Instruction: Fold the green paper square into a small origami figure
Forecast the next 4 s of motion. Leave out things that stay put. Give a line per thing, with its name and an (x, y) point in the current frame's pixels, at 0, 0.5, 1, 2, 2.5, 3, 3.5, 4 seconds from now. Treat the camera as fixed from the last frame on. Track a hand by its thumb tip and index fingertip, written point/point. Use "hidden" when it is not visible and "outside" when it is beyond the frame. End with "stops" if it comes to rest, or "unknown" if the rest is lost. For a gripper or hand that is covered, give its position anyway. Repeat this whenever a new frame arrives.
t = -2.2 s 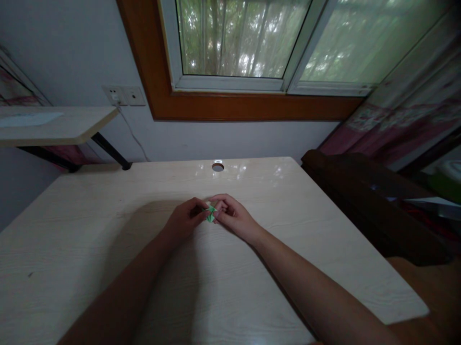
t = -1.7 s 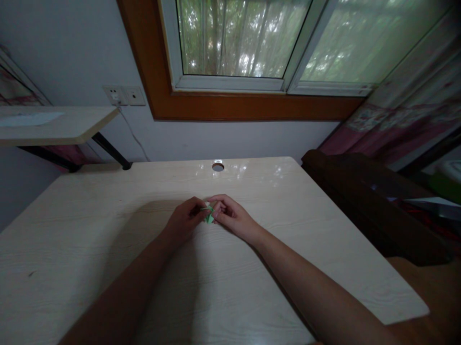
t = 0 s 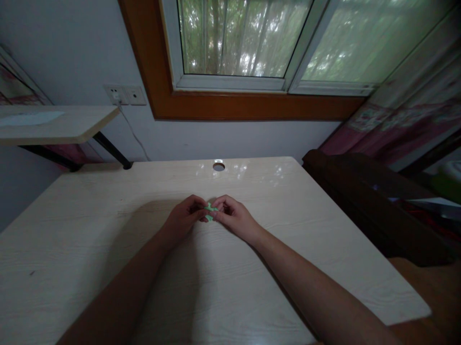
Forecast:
right hand: (212, 214)/(213, 209) (214, 210)/(213, 212) (212, 213)/(210, 210) (214, 213)/(212, 211) (216, 208)/(215, 210) (216, 208)/(216, 208) (217, 205)/(218, 203) (214, 210)/(217, 208)

